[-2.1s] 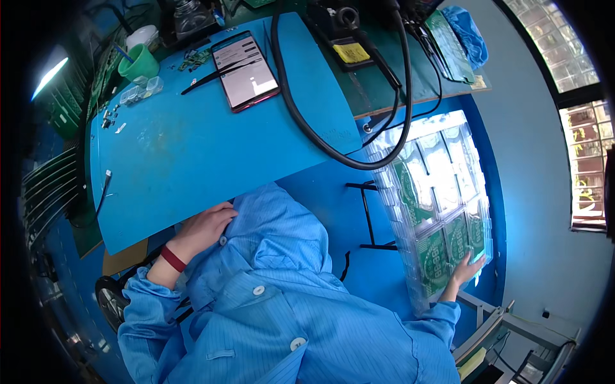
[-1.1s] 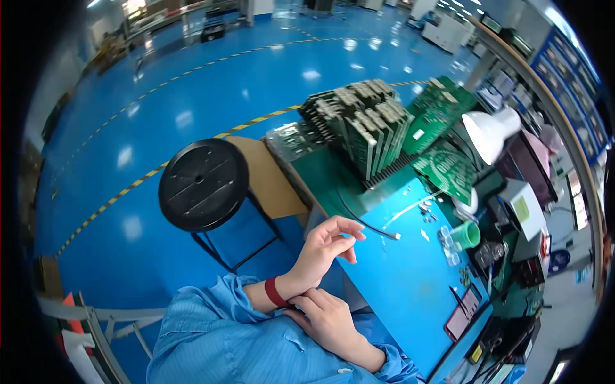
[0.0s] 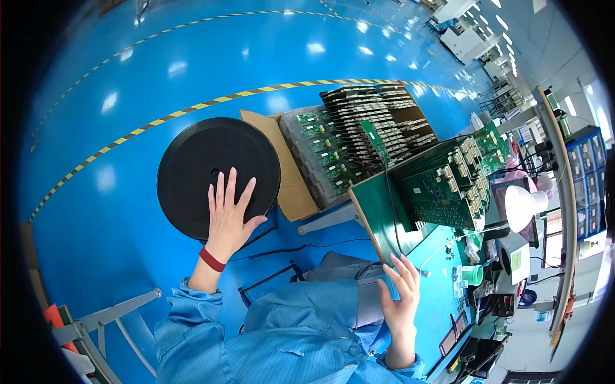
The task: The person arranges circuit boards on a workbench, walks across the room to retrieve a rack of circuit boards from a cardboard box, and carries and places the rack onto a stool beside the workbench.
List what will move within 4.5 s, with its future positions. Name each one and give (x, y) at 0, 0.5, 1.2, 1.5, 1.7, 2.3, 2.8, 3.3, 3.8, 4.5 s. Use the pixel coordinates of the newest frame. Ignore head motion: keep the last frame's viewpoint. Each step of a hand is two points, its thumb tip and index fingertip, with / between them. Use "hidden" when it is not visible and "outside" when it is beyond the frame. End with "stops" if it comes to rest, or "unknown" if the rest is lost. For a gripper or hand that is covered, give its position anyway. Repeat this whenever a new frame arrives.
long narrow green circuit board: (375, 140) (375, 140) (375, 140) (375, 140) (371, 146) (360, 131) (351, 50) (480, 247) (488, 156) (475, 156)
black round stool: (218, 179) (225, 172) (239, 169) stops
left hand: (260, 213)/(250, 177) (262, 220)/(253, 189) (337, 171)/(344, 160) (372, 136)/(362, 138) (363, 136)/(353, 145) (351, 131)/(346, 136) (322, 48)/(327, 48) (425, 254)/(429, 238) (382, 281)/(398, 281) (380, 280)/(393, 281)
right hand: (382, 284)/(385, 269) (370, 290)/(376, 277) (375, 287)/(377, 278) (371, 286)/(374, 277) (370, 285)/(373, 275) (370, 283)/(373, 273) (390, 294)/(395, 285) (503, 275)/(516, 258) (492, 142)/(494, 135) (480, 147)/(482, 134)

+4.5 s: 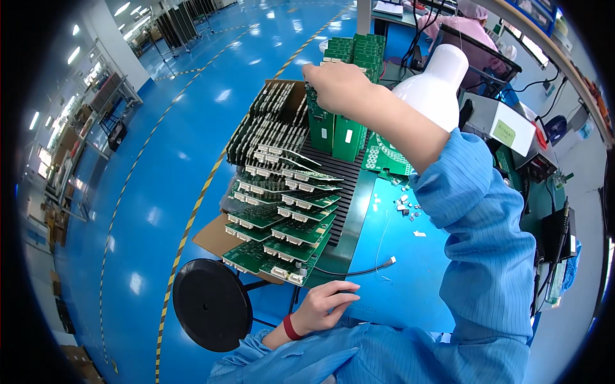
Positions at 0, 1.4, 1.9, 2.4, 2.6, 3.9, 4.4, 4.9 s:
right hand: (326, 92)/(314, 78) (325, 93)/(314, 79) (328, 87)/(317, 76) (320, 85)/(318, 78) (315, 85)/(313, 78) (315, 71)/(311, 69) (327, 66)/(323, 63) (350, 72)/(347, 70)

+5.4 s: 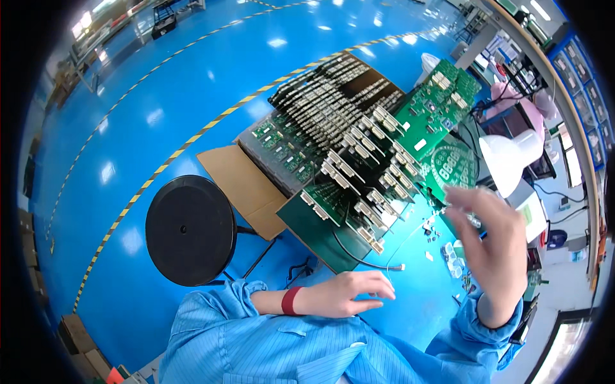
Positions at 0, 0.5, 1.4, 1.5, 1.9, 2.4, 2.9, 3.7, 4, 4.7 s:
black cable with white connector: (363, 262) (366, 276) (353, 297) (353, 293) stops
left hand: (377, 304)/(386, 298) (344, 274)/(353, 272) (329, 284)/(340, 287) (331, 284)/(342, 282) (312, 234)/(310, 211) (346, 222)/(327, 169) (344, 226)/(329, 171) (340, 222)/(330, 171) (344, 223)/(329, 174) (325, 228)/(328, 209)
right hand: (453, 211)/(455, 195) (386, 284)/(389, 276) (413, 282)/(418, 269) (403, 279)/(411, 263) (380, 252)/(383, 238) (379, 251)/(381, 238) (385, 237)/(384, 234) (386, 239)/(385, 236) (381, 241)/(384, 235) (369, 248)/(373, 238)

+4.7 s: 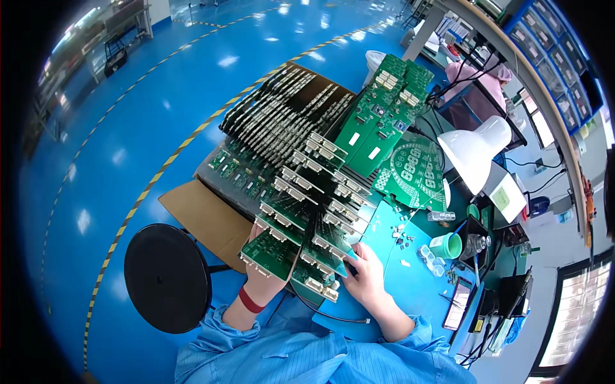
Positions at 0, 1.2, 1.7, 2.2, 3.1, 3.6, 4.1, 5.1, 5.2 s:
left hand: (292, 254)/(291, 235) (290, 262)/(285, 238) (290, 261)/(285, 238) (291, 261)/(287, 239) (289, 258)/(286, 239) (283, 254)/(279, 216) (243, 267)/(231, 250) (272, 301)/(267, 286) (260, 270)/(252, 261)

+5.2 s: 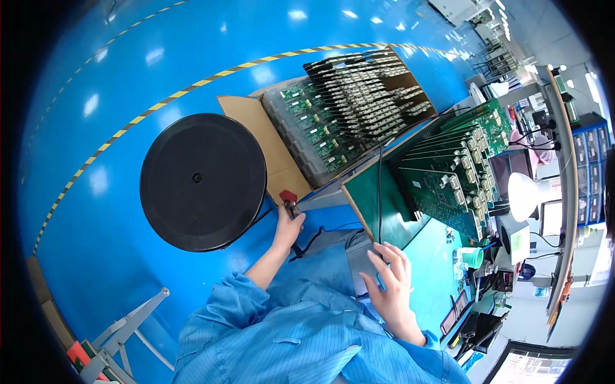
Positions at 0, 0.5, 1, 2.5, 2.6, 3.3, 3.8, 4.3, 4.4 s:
black round stool: (203, 181) (203, 181) (203, 181) (145, 191) (143, 192) (119, 179) (139, 83) hidden hidden
left hand: (304, 213)/(297, 201) (312, 183)/(305, 169) (307, 255)/(308, 248) (103, 221)/(116, 227) (103, 225)/(116, 233) (94, 193)/(81, 196) (242, 104)/(252, 92) (297, 89)/(310, 73) (318, 81)/(332, 63)
right hand: (362, 277)/(368, 254) (375, 271)/(377, 249) (376, 257)/(389, 233) (310, 289)/(304, 277) (302, 295)/(297, 283) (268, 157)/(274, 153) (318, 169)/(321, 172) (346, 163)/(360, 168) (358, 144)/(380, 145)

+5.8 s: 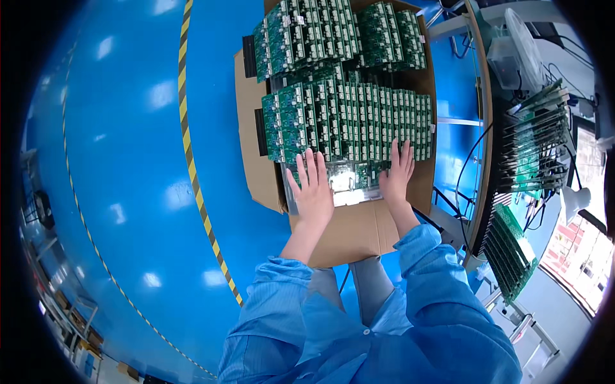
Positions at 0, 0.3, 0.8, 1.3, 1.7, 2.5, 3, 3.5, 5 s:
left hand: (329, 190)/(317, 154) (326, 190)/(315, 154) (311, 188)/(309, 151) (301, 190)/(309, 155) (295, 191)/(313, 157) (294, 192)/(315, 156) unknown
right hand: (387, 172)/(396, 140) (384, 171)/(393, 140) (378, 170)/(388, 140) (371, 168)/(385, 139) (362, 170)/(378, 137) unknown

